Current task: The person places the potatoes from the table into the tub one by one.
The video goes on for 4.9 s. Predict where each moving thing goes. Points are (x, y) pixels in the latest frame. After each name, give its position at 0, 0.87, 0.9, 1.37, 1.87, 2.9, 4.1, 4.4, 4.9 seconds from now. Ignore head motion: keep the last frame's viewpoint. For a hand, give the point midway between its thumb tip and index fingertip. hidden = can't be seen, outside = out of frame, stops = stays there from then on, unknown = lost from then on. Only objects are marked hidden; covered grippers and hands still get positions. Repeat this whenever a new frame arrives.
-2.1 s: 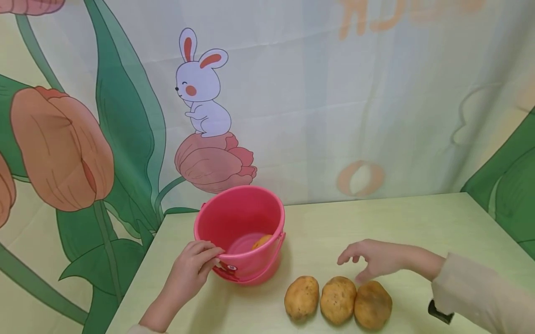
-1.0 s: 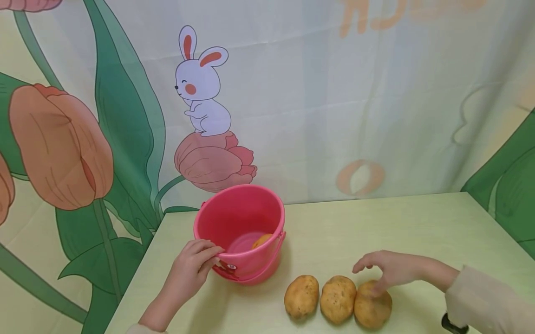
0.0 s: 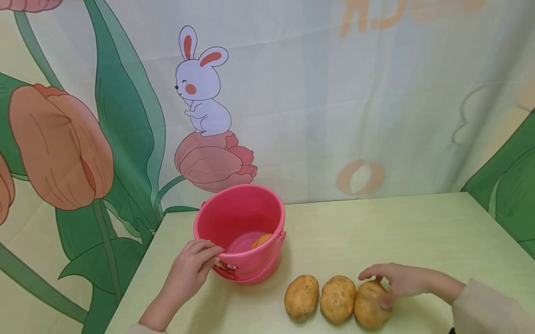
yellow-brown potato: (373, 305) (372, 305) (372, 305) (372, 307) (376, 302) (370, 280) (361, 260) (355, 254) (346, 247)
right hand: (362, 281) (364, 285) (364, 285) (365, 288) (369, 285) (362, 263) (353, 245) (348, 240) (340, 233)

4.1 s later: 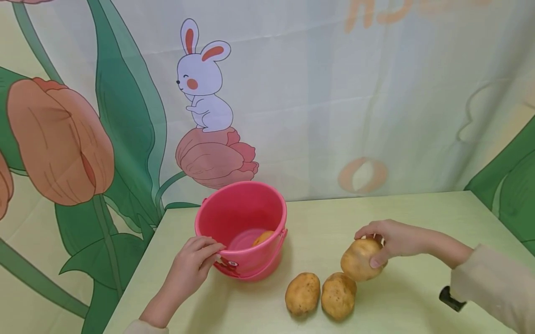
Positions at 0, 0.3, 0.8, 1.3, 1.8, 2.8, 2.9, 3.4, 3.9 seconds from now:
yellow-brown potato: (363, 260) (357, 254) (349, 247) (336, 240) (329, 237) (318, 224) (315, 221) (307, 219) (297, 214)
right hand: (356, 244) (350, 239) (342, 233) (331, 227) (324, 225) (312, 212) (311, 211) (303, 209) (294, 205)

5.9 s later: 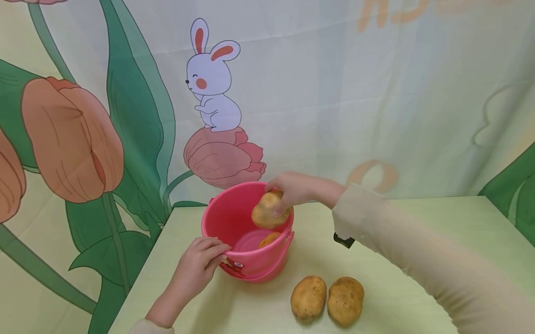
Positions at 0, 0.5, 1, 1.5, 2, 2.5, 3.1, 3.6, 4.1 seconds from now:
yellow-brown potato: (271, 211) (263, 211) (260, 212) (258, 211) (258, 211) (256, 211) (258, 210) (256, 237) (256, 237)
right hand: (269, 203) (262, 203) (260, 204) stops

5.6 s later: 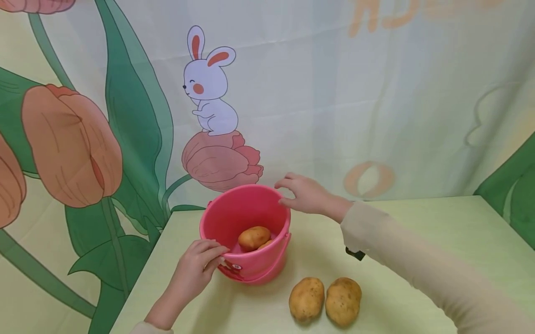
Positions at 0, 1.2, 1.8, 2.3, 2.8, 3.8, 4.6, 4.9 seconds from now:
right hand: (276, 195) (304, 207) (312, 223) (318, 235) (322, 240) (329, 259) (334, 268) (334, 271)

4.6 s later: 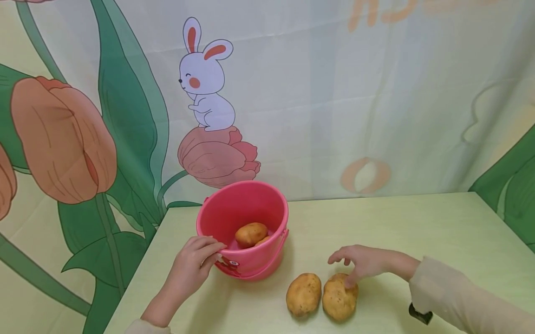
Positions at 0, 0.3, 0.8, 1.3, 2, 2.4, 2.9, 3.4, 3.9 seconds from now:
right hand: (331, 265) (331, 267) (332, 273) (333, 277) (334, 279) (335, 279) (337, 280) (339, 277) (340, 271)

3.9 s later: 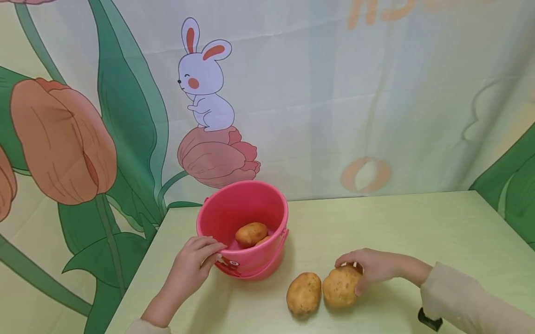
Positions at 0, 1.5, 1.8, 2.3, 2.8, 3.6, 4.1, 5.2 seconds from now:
yellow-brown potato: (343, 287) (335, 259) (332, 251) (331, 246) (325, 240) (313, 228) (305, 224) (279, 216)
right hand: (340, 271) (334, 246) (332, 240) (331, 234) (325, 230) (312, 217) (303, 214) (279, 206)

